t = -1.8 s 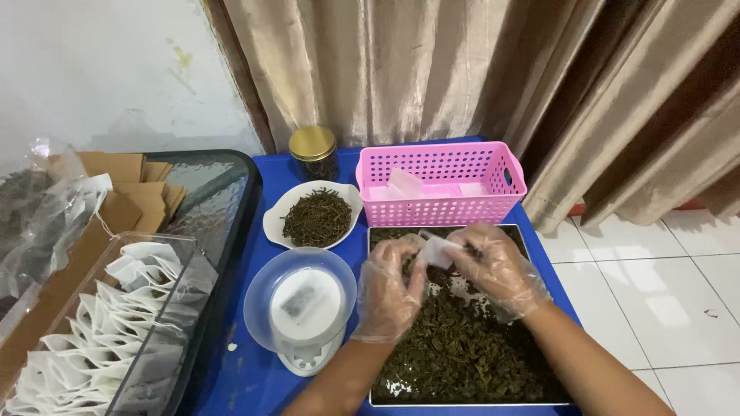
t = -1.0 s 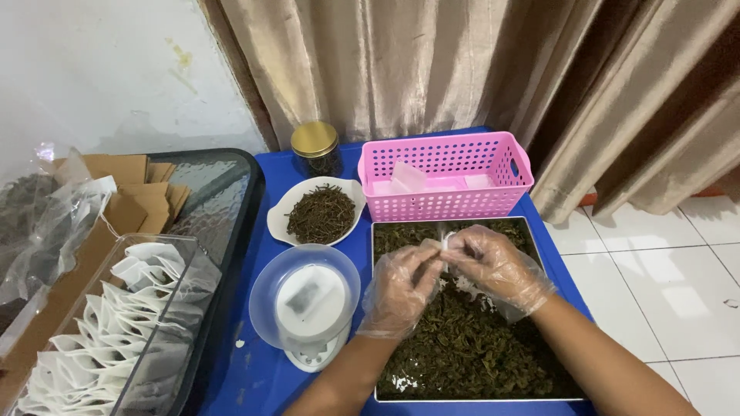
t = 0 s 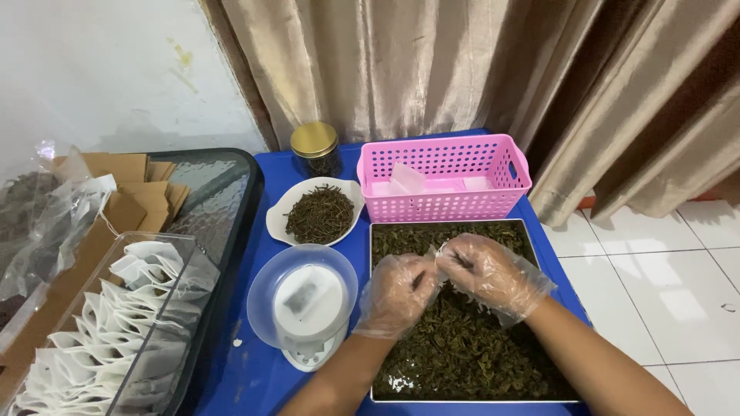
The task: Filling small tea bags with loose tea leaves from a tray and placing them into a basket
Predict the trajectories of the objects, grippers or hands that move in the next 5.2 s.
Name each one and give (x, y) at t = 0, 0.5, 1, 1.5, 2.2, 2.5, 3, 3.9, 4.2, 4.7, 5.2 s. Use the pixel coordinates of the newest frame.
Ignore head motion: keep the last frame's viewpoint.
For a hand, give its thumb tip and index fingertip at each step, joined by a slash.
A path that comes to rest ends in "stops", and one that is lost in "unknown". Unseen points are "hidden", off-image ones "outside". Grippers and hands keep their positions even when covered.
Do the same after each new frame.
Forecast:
white tea bag: (438, 261) (434, 262) (433, 271) (433, 279) (400, 258) (410, 261) (424, 272) (425, 276) (427, 273) (429, 280) (428, 284)
left hand: (437, 274)/(440, 272) (429, 267)/(427, 269) (436, 272)/(429, 277) (447, 292)/(446, 270) (423, 258)/(415, 268) (426, 261)/(419, 267) (436, 282)/(432, 271) (451, 285)/(440, 271) (444, 281)/(436, 269) (446, 289)/(436, 272) (427, 278)/(436, 280)
right hand: (437, 258)/(453, 272) (441, 271)/(435, 270) (454, 262)/(413, 257) (445, 293)/(452, 288) (433, 307)/(439, 289) (446, 321)/(447, 314) (449, 261)/(442, 246) (442, 261)/(449, 263) (452, 264)/(452, 256) (438, 270)/(443, 272) (432, 278)/(440, 279)

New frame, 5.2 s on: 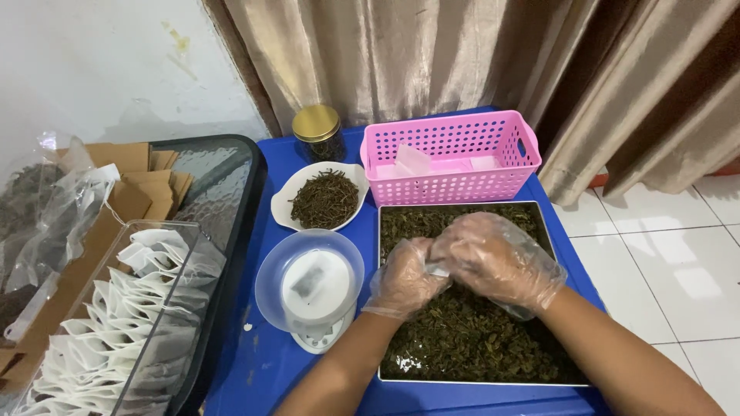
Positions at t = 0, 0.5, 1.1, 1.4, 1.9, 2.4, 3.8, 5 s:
white tea bag: (436, 267) (428, 254) (434, 261) (430, 253) (433, 256) (437, 250) (426, 246) (428, 250)
left hand: (434, 261)/(444, 263) (451, 255)/(437, 247) (445, 256)/(434, 250) (441, 250)/(435, 247) (447, 257)/(440, 246) (443, 265)/(437, 238) (438, 250)/(434, 243) (444, 258)/(437, 241)
right hand: (439, 260)/(447, 261) (448, 243)/(450, 243) (441, 250)/(444, 241) (453, 235)/(455, 228) (448, 249)/(450, 246) (457, 247)/(451, 239) (457, 232)/(448, 218) (448, 241)/(450, 236)

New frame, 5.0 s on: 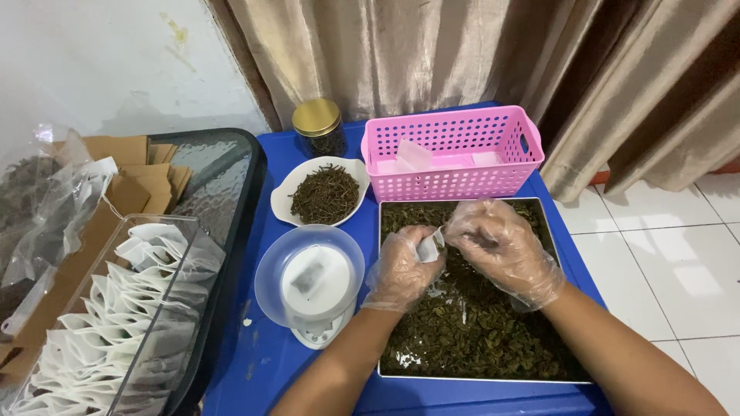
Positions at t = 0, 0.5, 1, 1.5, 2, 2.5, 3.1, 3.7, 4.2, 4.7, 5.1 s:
white tea bag: (429, 246) (429, 249) (427, 251) (429, 258) (434, 257) (432, 255) (423, 237) (422, 232) (426, 246) stops
left hand: (445, 254)/(438, 237) (447, 248)/(440, 239) (447, 254)/(442, 240) (448, 257)/(448, 246) (450, 267)/(443, 233) (453, 259)/(454, 249) (433, 232)/(435, 235) (435, 238)/(435, 227) (442, 258)/(437, 248) (446, 254)/(436, 246) (450, 250)/(438, 246)
right hand: (450, 237)/(452, 232) (448, 239)/(443, 238) (457, 245)/(421, 240) (456, 244)/(455, 256) (445, 261)/(440, 260) (436, 249)/(437, 237) (445, 252)/(454, 254) (449, 307)/(446, 291) (453, 246)/(448, 235) (442, 244)/(436, 228) (448, 241)/(439, 233)

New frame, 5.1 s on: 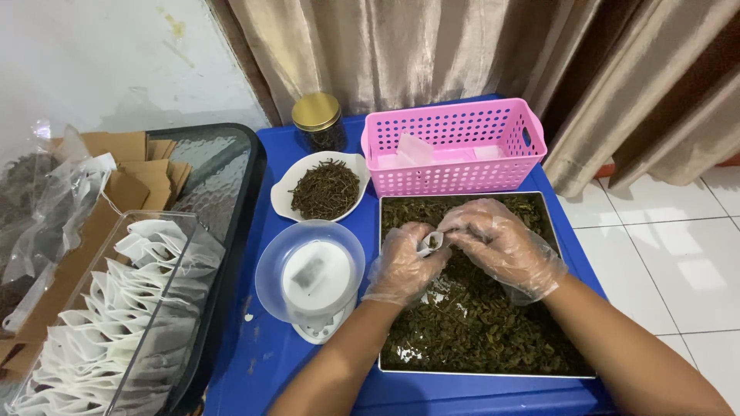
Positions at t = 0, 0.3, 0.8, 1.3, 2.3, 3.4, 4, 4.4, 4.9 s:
white tea bag: (430, 243) (432, 245) (428, 246) (431, 239) (443, 227) (434, 233) (461, 231) (392, 249) (291, 286)
left hand: (451, 245)/(439, 241) (456, 252)/(443, 239) (446, 255)/(443, 240) (452, 247)/(450, 237) (445, 238)/(449, 231) (454, 244)/(453, 218) (441, 276)/(448, 265) (436, 289)/(436, 281) (428, 287)/(435, 271)
right hand: (448, 236)/(439, 228) (446, 237)/(435, 226) (445, 245)/(433, 239) (457, 233)/(444, 226) (451, 228)/(450, 221) (443, 235)/(448, 234) (454, 220)/(465, 225) (403, 249)/(389, 239) (360, 279)/(342, 258)

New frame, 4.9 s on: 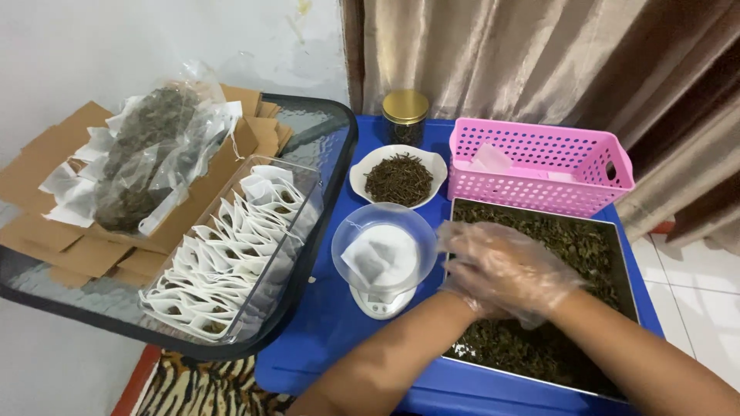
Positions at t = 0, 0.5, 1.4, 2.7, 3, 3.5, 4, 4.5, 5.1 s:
white tea bag: (490, 159) (490, 159) (490, 159) (490, 159) (490, 161) (509, 183) (502, 241) (509, 226) (519, 232)
left hand: (500, 291)/(506, 279) (507, 307)/(516, 284) (529, 288)/(527, 279) (542, 268)/(517, 278) (537, 265)/(522, 273) (539, 246)/(526, 223) (514, 245)/(510, 244) (533, 246)/(538, 242) (541, 241)/(538, 244)
right hand: (451, 266)/(434, 243) (540, 294)/(536, 263) (537, 295)/(521, 273) (534, 198)/(536, 199) (501, 154)/(507, 149) (530, 202)/(556, 211) (531, 246)/(528, 238) (539, 236)/(537, 234) (541, 236)/(542, 246)

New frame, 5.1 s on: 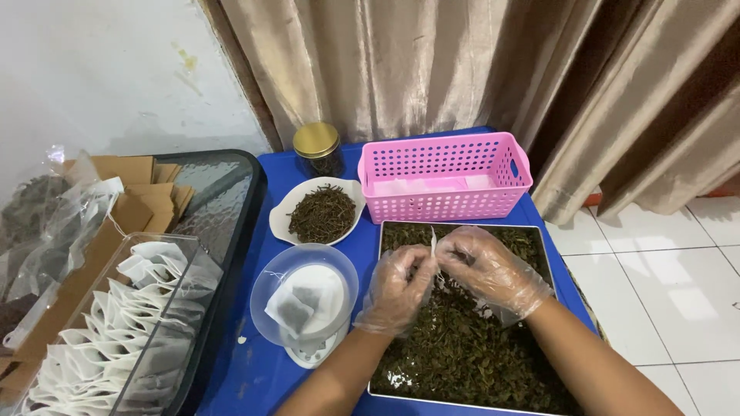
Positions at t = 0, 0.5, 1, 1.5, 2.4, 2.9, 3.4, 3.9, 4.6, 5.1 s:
white tea bag: (434, 246) (434, 257) (436, 259) (434, 260) (433, 259) (438, 270) (443, 280) (434, 277) (425, 274) (409, 259)
left hand: (436, 259)/(436, 262) (444, 271)/(439, 271) (441, 267)/(435, 264) (436, 268)/(431, 274) (426, 261)/(426, 274) (430, 272)/(421, 271) (446, 282)/(434, 270) (443, 285)/(439, 277) (444, 272)/(432, 276) (428, 266)/(423, 268)
right hand: (435, 254)/(440, 264) (438, 261)/(442, 266) (438, 255)/(444, 259) (440, 269)/(447, 269) (443, 266)/(436, 267) (439, 289)/(451, 292) (444, 281)/(439, 287) (440, 282)/(427, 277) (449, 282)/(432, 285) (463, 353)/(437, 302)

